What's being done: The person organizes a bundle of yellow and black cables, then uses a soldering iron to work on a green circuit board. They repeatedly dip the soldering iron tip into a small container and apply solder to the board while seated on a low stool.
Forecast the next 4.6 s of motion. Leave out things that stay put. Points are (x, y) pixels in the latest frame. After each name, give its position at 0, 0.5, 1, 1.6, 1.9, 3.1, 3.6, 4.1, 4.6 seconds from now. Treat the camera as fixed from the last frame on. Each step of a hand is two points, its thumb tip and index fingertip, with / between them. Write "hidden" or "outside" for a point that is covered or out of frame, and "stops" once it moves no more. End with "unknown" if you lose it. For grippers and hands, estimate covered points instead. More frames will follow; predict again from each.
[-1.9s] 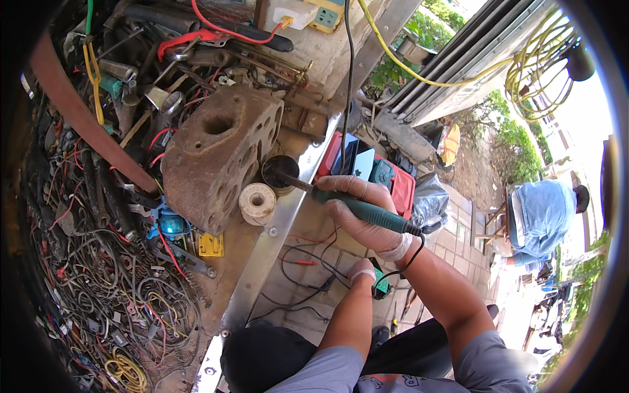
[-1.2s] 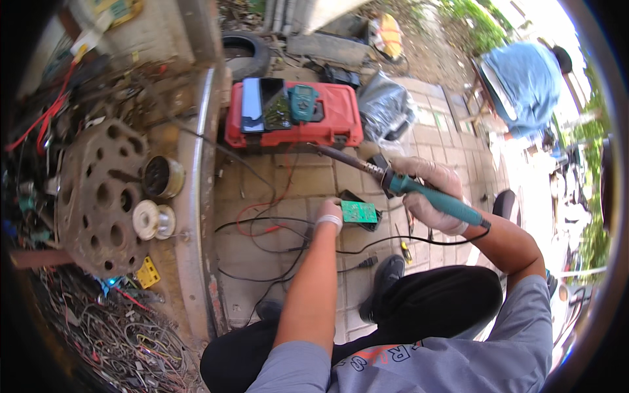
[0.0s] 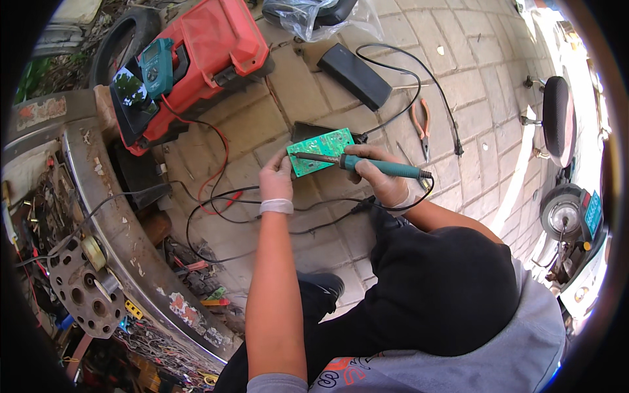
teal-handled soldering iron: (358, 164) (358, 165) (356, 171) (354, 169) (355, 164) (355, 164) (350, 169) (346, 174) (344, 177)
right hand: (359, 166)/(347, 151) (357, 168)/(346, 155) (355, 174)/(343, 159) (354, 171)/(344, 160) (355, 168)/(345, 157) (354, 168)/(345, 153) (351, 174)/(343, 159) (348, 181)/(339, 164) (345, 185)/(336, 166)

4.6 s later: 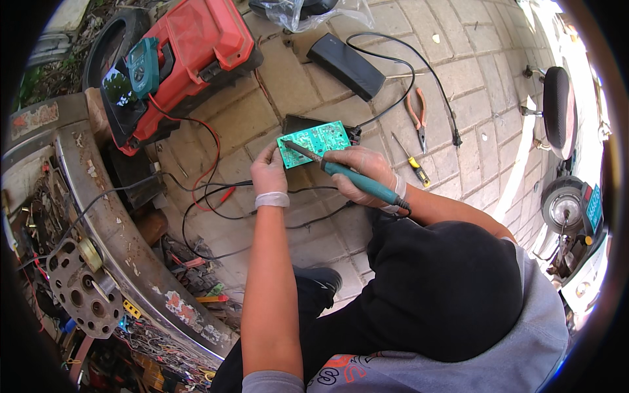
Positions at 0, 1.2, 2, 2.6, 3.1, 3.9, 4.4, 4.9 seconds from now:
teal-handled soldering iron: (336, 170) hidden hidden hidden hidden (111, 263) (100, 382) (108, 304)
green circuit board: (313, 143) (310, 146) (312, 145) (312, 145) (311, 145) (289, 183) stops
left hand: (277, 147)/(278, 140) (270, 151)/(270, 143) (273, 150)/(273, 144) (274, 150)/(274, 144) (277, 150)/(277, 141) (244, 90)/(246, 80) (228, 31)/(241, 16) (223, 96)/(232, 81)
right hand: (337, 178)/(327, 159) (328, 182)/(317, 164) (335, 172)/(325, 154) (339, 164)/(331, 146) (343, 157)/(334, 144) unknown

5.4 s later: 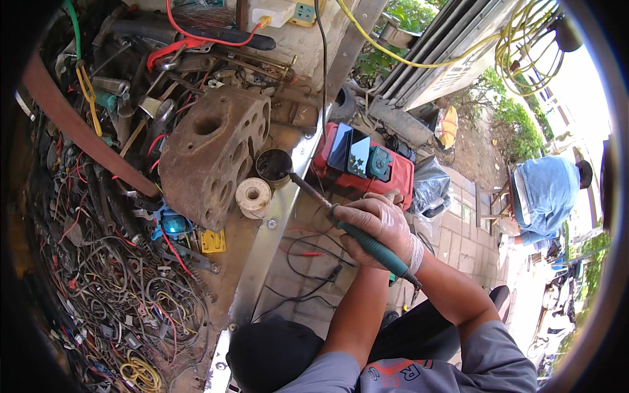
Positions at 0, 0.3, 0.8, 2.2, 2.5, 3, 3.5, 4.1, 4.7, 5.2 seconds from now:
teal-handled soldering iron: (346, 224) (371, 207) (382, 192) (349, 175) (372, 215) (362, 217) (357, 216) stops
left hand: (402, 215)/(409, 215) (402, 189)/(408, 188) (398, 181)/(406, 178) (366, 151)/(373, 146) (370, 158)/(376, 157) (364, 159)/(373, 155) stops
right hand: (348, 237)/(339, 211) (383, 212)/(369, 193) (401, 184)/(378, 186) (360, 183)/(347, 163) (388, 207)/(371, 202) (379, 206)/(357, 211) (375, 202)/(353, 209) (373, 202)/(353, 211) stops

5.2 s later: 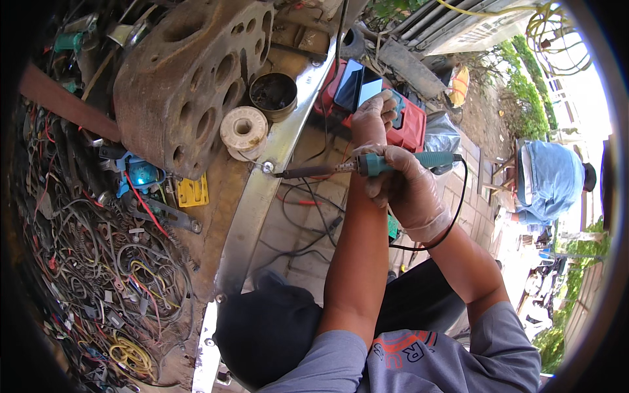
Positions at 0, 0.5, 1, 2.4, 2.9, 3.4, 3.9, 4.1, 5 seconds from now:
teal-handled soldering iron: (371, 165) (410, 330) hidden (352, 100) (480, 93) (420, 59) (380, 49) (386, 50) (377, 50)
left hand: (378, 95)/(386, 93) (394, 100)/(400, 101) (399, 97)/(406, 96) (377, 101)/(386, 98) (383, 98)/(392, 100) (494, 163)/(486, 165) (510, 150)/(507, 140) (508, 142)/(504, 132) (513, 143)/(511, 130)
right hand: (393, 153)/(367, 159) (432, 344)/(408, 316) outside (349, 114)/(334, 91) (489, 97)/(476, 76) (429, 55)/(416, 52) (386, 42)/(376, 46) (390, 42)/(380, 47) (377, 42)/(370, 39)

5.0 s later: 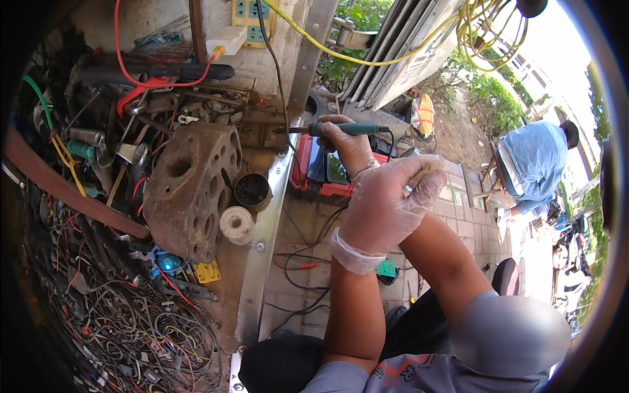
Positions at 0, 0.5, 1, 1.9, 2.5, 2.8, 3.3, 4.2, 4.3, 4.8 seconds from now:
right hand: (323, 123)/(319, 119) (332, 120)/(324, 125) stops

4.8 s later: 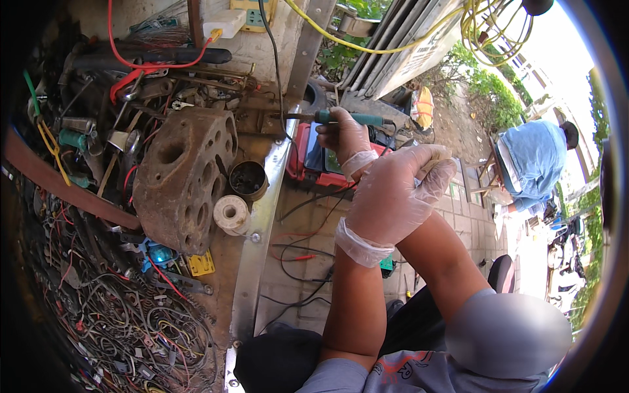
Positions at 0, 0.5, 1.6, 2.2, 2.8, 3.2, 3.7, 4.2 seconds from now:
teal-handled soldering iron: (327, 117) (325, 116) (327, 119) (326, 117) (322, 125) (316, 135) (314, 145) (314, 145)
right hand: (333, 107)/(325, 115) (329, 107)/(323, 114) (333, 109)/(325, 118) (330, 107)/(324, 115) (318, 122)/(316, 117) (310, 139)/(311, 126) (313, 156)/(308, 137) (313, 156)/(308, 137)

